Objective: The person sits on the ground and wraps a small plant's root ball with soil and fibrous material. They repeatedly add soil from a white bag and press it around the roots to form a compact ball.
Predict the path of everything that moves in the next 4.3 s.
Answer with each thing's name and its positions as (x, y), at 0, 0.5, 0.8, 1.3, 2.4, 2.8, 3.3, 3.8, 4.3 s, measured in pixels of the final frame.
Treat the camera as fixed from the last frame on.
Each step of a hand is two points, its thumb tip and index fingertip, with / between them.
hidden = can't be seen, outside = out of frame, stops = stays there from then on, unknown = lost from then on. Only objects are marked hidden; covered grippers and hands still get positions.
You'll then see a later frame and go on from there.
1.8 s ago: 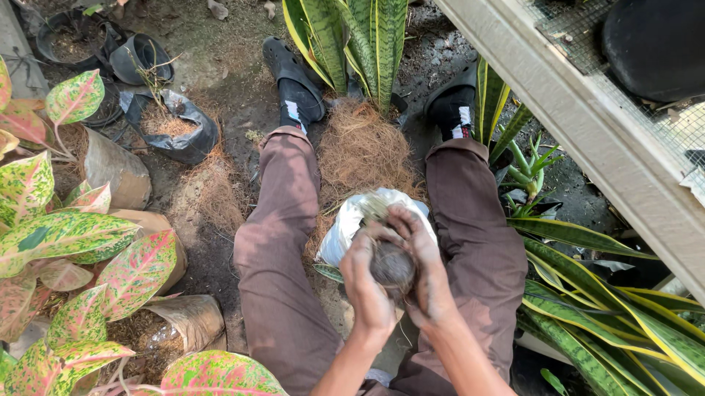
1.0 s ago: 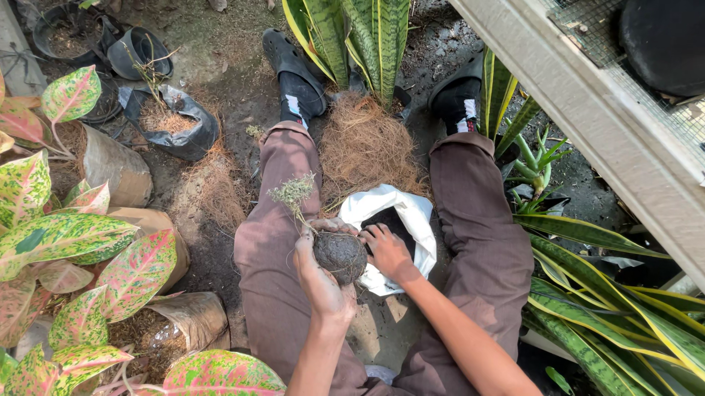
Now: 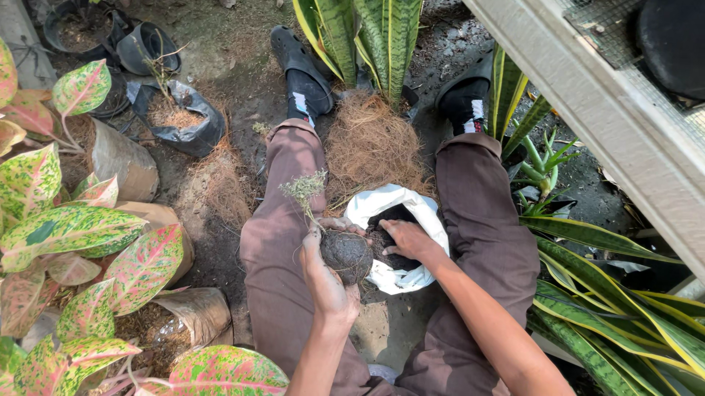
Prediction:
small clump of dark soil: hidden hidden hidden hidden hidden (385, 220) (390, 239) (394, 232) (395, 229)
right hand: (385, 253)/(382, 223) (385, 255)/(385, 224) (385, 248)/(387, 219) (386, 249)/(393, 220) (385, 244)/(383, 214) (380, 232)/(391, 209) (386, 252)/(389, 230) (388, 239)/(393, 226) (383, 227)/(384, 221)

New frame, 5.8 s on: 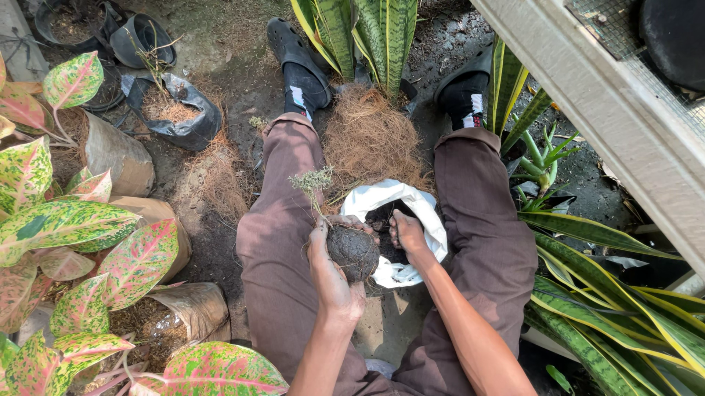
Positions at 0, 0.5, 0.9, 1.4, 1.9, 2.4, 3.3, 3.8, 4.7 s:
right hand: (394, 209)/(393, 226) (402, 211)/(391, 213) (406, 207)/(397, 217) (405, 207)/(389, 210) (402, 208)/(397, 220) (406, 209)/(395, 215) (397, 210)/(392, 222) (391, 212)/(381, 213) (402, 205)/(396, 225)

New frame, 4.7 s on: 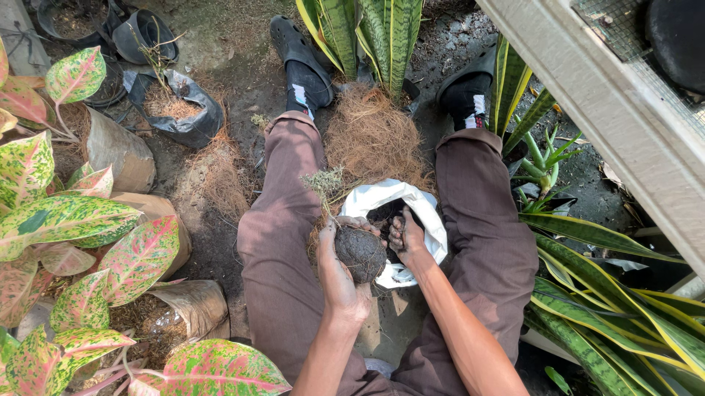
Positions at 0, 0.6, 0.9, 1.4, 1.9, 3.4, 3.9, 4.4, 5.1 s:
small plant with soil root ball: (359, 252) (359, 251) (361, 251) (364, 252) (364, 250) (368, 249) (370, 241) (366, 236) (380, 247)
small clump of dark soil: (399, 229) (398, 233) (399, 230) (396, 229) (392, 234) (402, 237) (422, 213) hidden hidden
left hand: (330, 225)/(354, 225) (331, 224)/(353, 224) (332, 224)/(357, 223) (335, 224)/(360, 224) (336, 227)/(360, 221) (340, 220)/(367, 224) (341, 219)/(367, 218) (384, 229)/(369, 212) (364, 239)/(385, 233)
right hand: (406, 206)/(400, 225) (397, 205)/(394, 220) (401, 208)/(397, 222) (395, 207)/(386, 218) (390, 218)/(381, 215) (401, 246)/(401, 207) (415, 224)/(420, 199) (391, 274)/(401, 214) (388, 223)/(370, 230)

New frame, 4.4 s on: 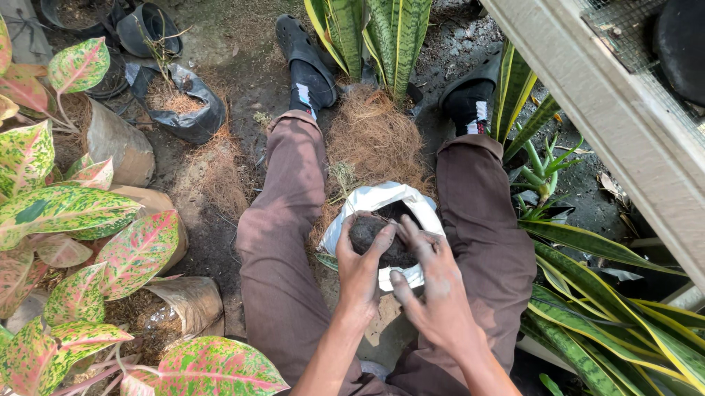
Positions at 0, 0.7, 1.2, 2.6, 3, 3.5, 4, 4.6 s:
small plant with soil root ball: (371, 236) (384, 249) (400, 250) (406, 232) (397, 239) (418, 226) (410, 214) (397, 220)
left hand: (390, 231)/(374, 213) (369, 240)/(389, 235) (427, 242)/(413, 236) (430, 224)/(420, 213) (418, 226)/(409, 215) (446, 209)/(433, 200) (443, 201)/(428, 187) (414, 209)/(405, 187)
right hand: (395, 275)/(408, 217) (393, 225)/(375, 231) (456, 231)/(411, 219) (439, 199)/(413, 201) (436, 192)/(394, 201) (458, 172)/(414, 180) (450, 178)/(413, 175) (420, 225)/(410, 180)

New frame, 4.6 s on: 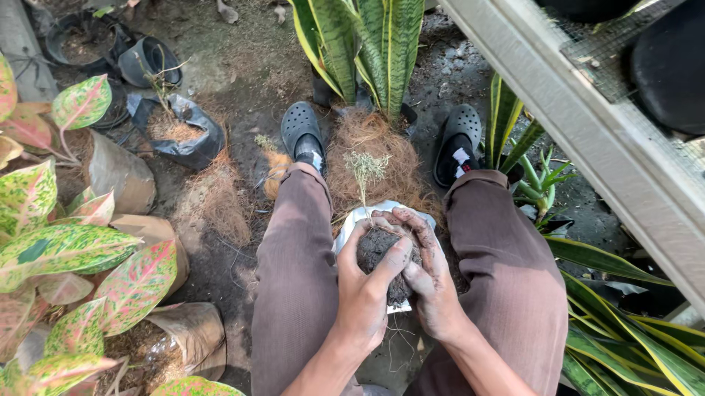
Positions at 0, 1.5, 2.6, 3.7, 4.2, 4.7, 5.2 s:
small plant with soil root ball: (384, 257) (381, 254) (365, 277) (368, 274) (363, 270) (361, 274) (366, 276)
left hand: (401, 248)/(392, 223) (345, 230)/(369, 215) (353, 247)/(361, 248) (352, 246)/(360, 247) (346, 242)/(354, 242) (336, 237)/(352, 237) (349, 242)/(360, 244)
right hand: (407, 265)/(398, 213) (390, 279)/(406, 213) (361, 314)/(381, 265) (371, 311)/(391, 256) (369, 307)/(390, 260) (383, 300)/(391, 263) (393, 283)/(397, 260)

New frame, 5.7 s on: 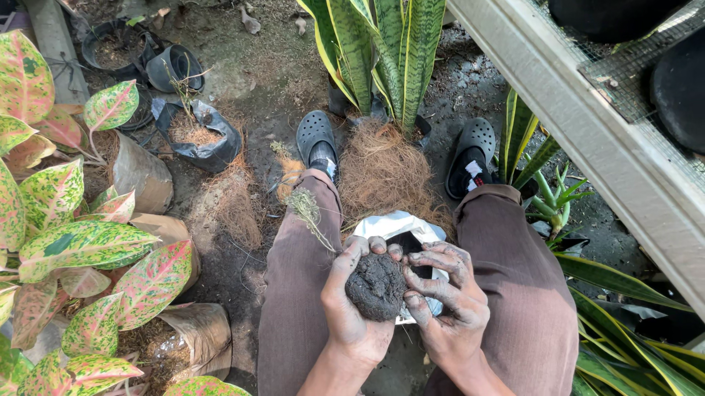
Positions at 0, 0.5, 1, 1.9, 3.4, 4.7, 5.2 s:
small plant with soil root ball: (374, 285) (358, 278) (364, 276) (381, 286) (423, 295) (422, 306) (442, 302)
left hand: (351, 247)/(363, 248) (328, 240)/(344, 246) (330, 237)/(349, 246) (390, 261)/(393, 264) (417, 282)/(452, 263) (428, 295)/(444, 288) (433, 286)/(459, 257)
right hand: (402, 294)/(407, 272) (394, 321)/(390, 274) (424, 315)/(402, 274) (408, 320)/(410, 264) (444, 267)/(421, 241) (453, 266)/(428, 248) (451, 259)/(424, 234)

